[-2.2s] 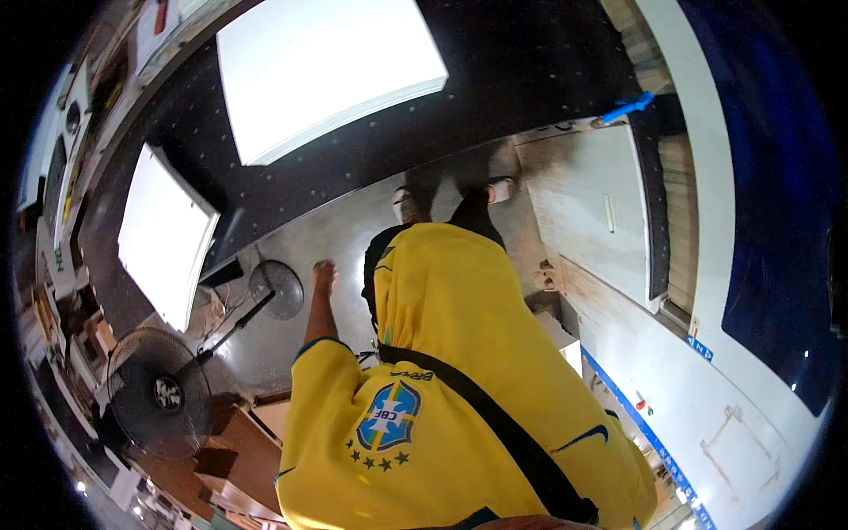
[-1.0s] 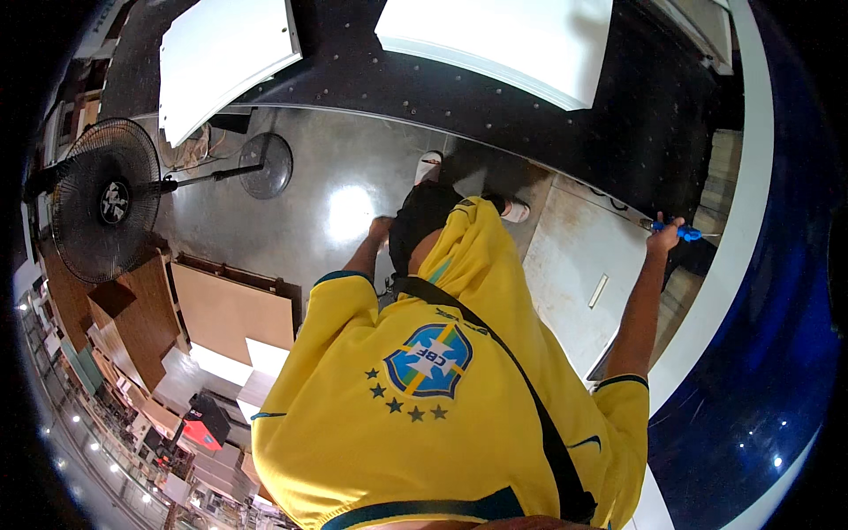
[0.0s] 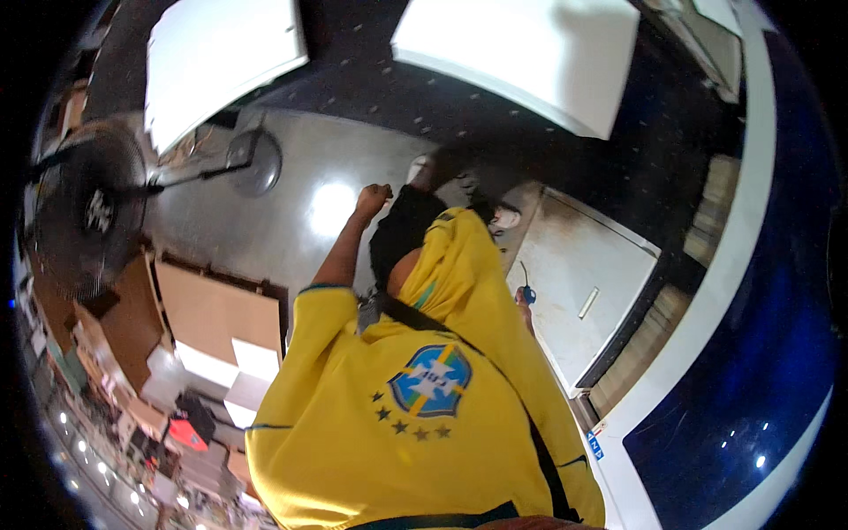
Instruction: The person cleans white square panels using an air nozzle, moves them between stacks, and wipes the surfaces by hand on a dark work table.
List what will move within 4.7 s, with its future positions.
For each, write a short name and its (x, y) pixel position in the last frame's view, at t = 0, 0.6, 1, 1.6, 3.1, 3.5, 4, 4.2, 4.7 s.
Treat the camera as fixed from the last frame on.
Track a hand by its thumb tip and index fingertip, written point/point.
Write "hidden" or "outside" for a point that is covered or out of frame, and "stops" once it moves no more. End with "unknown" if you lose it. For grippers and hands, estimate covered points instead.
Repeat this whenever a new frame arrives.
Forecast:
blue air nozzle: (527, 294) (525, 254) (506, 287) (637, 307) (586, 249) (648, 299) (688, 231) (699, 223) (683, 243)
left hand: (391, 189)/(391, 198) (428, 234)/(430, 244) (369, 209)/(359, 203) (516, 180)/(512, 185) outside outside outside outside (631, 91)/(630, 78)
right hand: (531, 278)/(517, 293) (514, 248)/(506, 268) (498, 280)/(485, 292) (632, 294)/(611, 290) (577, 246)/(565, 261) (641, 282)/(619, 289) (674, 217)/(655, 231) (687, 210)/(667, 222) (674, 232)/(654, 243)

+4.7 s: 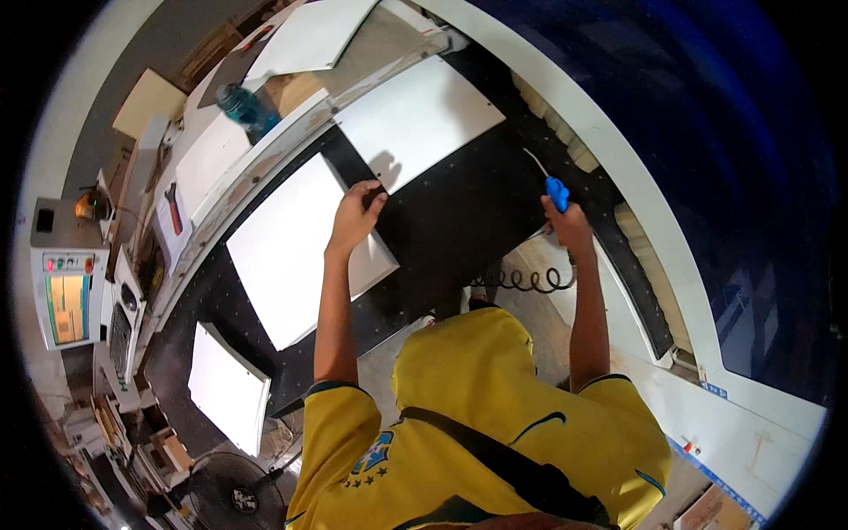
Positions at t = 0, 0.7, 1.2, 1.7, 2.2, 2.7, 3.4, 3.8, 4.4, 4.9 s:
blue air nozzle: (556, 193) (579, 208) (566, 207) stops
white square panel: (419, 123) (441, 123) (437, 136) (441, 148) (454, 153) (342, 256) (248, 400) (227, 394) (225, 387) (225, 387)
left hand: (382, 198)/(376, 187) (436, 199)/(443, 170) (407, 203)/(384, 192) (402, 192)/(380, 192) (374, 192)/(366, 189) (303, 347)/(295, 332) (262, 468)/(259, 455) (244, 467)/(242, 470) (267, 339)/(260, 332) (273, 328)/(267, 324)
right hand: (544, 197)/(550, 222) (564, 200)/(565, 203) (506, 191)/(526, 169) (502, 187)/(528, 170) (549, 172)/(542, 183) (460, 237)/(453, 234) (255, 349)/(264, 353) (246, 351)/(242, 347) (412, 263)/(408, 247) (411, 275)/(411, 265)

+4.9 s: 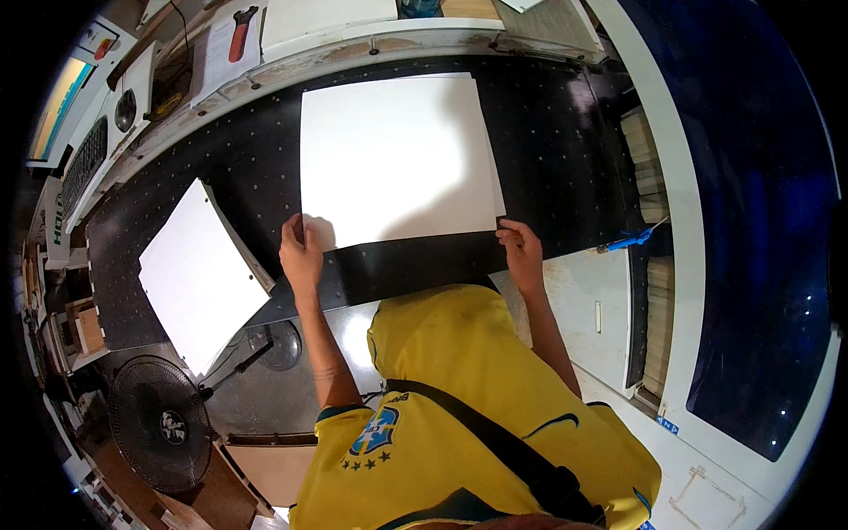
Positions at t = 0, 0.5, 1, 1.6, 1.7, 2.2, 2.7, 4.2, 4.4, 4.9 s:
white square panel: (395, 159) (398, 154) (525, 158) (556, 145) (549, 138) (559, 116) (566, 105) (571, 106) (574, 103) (582, 101)
left hand: (309, 224)/(299, 215) (316, 210)/(320, 207) (480, 157)/(475, 160) (527, 167)/(510, 163) (533, 178)/(522, 159) (543, 170)/(537, 143) (554, 149)/(553, 129) (558, 149)/(549, 119) (562, 149)/(551, 117) (547, 250)/(541, 230)
right hand: (502, 230)/(500, 220) (522, 197)/(510, 205) (618, 232)/(606, 230) (613, 206)/(616, 192) (599, 205)/(599, 193) (560, 172)/(592, 163) (573, 152)/(600, 145) (590, 144)/(606, 143) (594, 148)/(611, 145) (535, 250)/(542, 229)

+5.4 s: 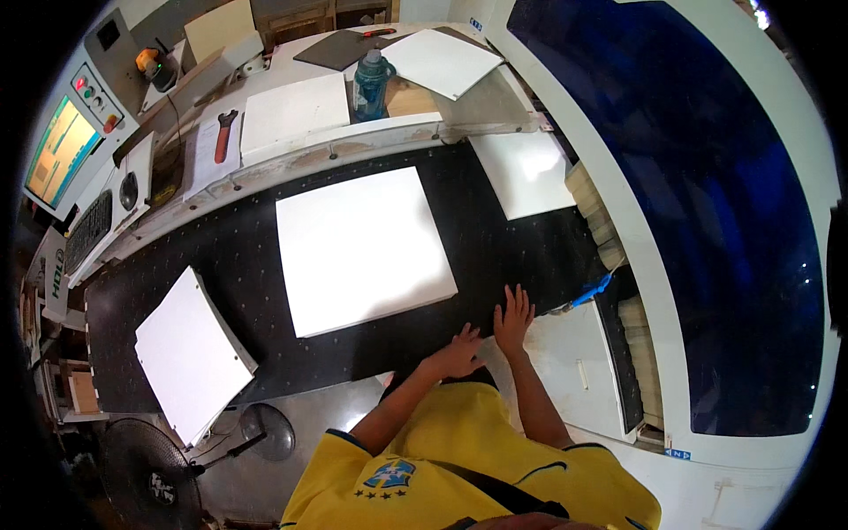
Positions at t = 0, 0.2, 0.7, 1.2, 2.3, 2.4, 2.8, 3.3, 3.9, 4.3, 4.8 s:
left hand: (483, 363)/(479, 339) (485, 359)/(480, 335) (480, 344)/(466, 326) (477, 343)/(457, 321) (456, 418)/(448, 408) (412, 428)/(410, 416) (357, 468)/(360, 468) (354, 480)/(352, 477) (221, 469)/(220, 460) (189, 430)/(185, 429) (189, 413)/(187, 422)
right hand: (497, 305)/(507, 285) (496, 304)/(512, 284) (541, 421)/(545, 414) (647, 509)/(642, 512) (519, 449)/(512, 448) (508, 437)/(502, 434) (558, 431)/(551, 429) (439, 407)/(436, 404) (262, 354)/(259, 339) (231, 334)/(241, 313) (217, 321)/(231, 309)

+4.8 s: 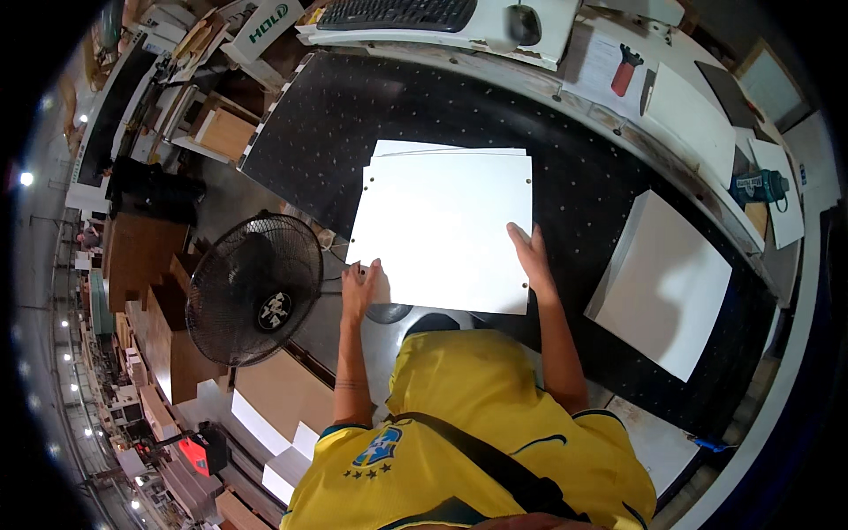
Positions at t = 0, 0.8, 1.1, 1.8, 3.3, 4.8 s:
white square panel: (444, 232) (453, 196) (442, 211) (438, 229) (436, 220) (474, 191)
stack of drilled white panels: (444, 232) (456, 192) (448, 194) (449, 204) (439, 221) (473, 193)
left hand: (377, 263)/(356, 262) (395, 230)/(382, 214) (373, 182)/(355, 157) (344, 190)/(363, 180) (378, 193)/(373, 198) (377, 245)/(373, 260)
right hand: (510, 224)/(519, 218) (527, 223)/(551, 206) (536, 219)/(568, 198) (565, 233)/(583, 209) (507, 223)/(518, 220) (504, 318)/(527, 309)

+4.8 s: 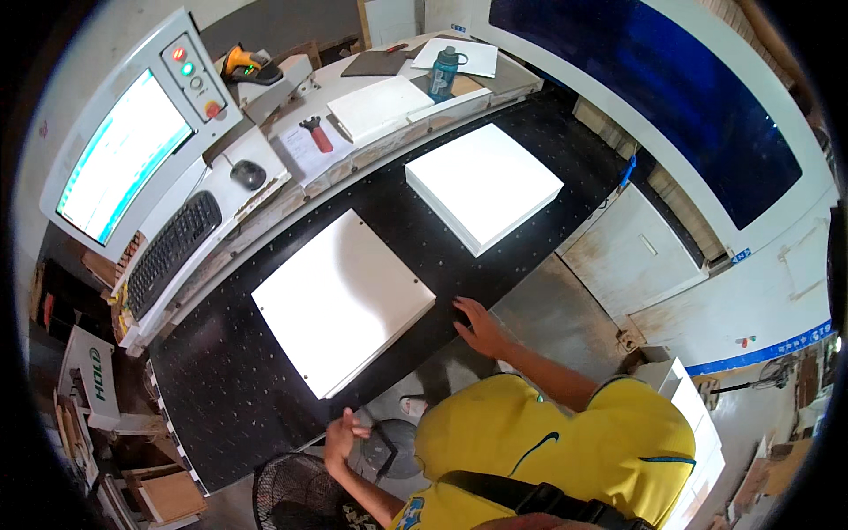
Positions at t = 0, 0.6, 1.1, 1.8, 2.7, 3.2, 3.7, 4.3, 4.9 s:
white square panel: (484, 182) (484, 182) (484, 182) (479, 189) (482, 205) (485, 207) (503, 187) (493, 193) (524, 176)
left hand: (344, 406)/(357, 421) (554, 320)/(543, 330) (585, 268)/(581, 268) (457, 196)/(430, 185) (464, 205)/(442, 197) (472, 208)/(452, 202) (545, 245)/(511, 208) (512, 237)/(502, 213) (540, 212)/(536, 203)
right hand: (457, 325)/(457, 303) (583, 394)/(581, 396) (605, 244)/(600, 248) (621, 168)/(618, 179) (627, 164)/(624, 176) (629, 173)/(635, 172) (544, 156)/(550, 159) (549, 132)/(546, 150) (572, 133)/(570, 138)

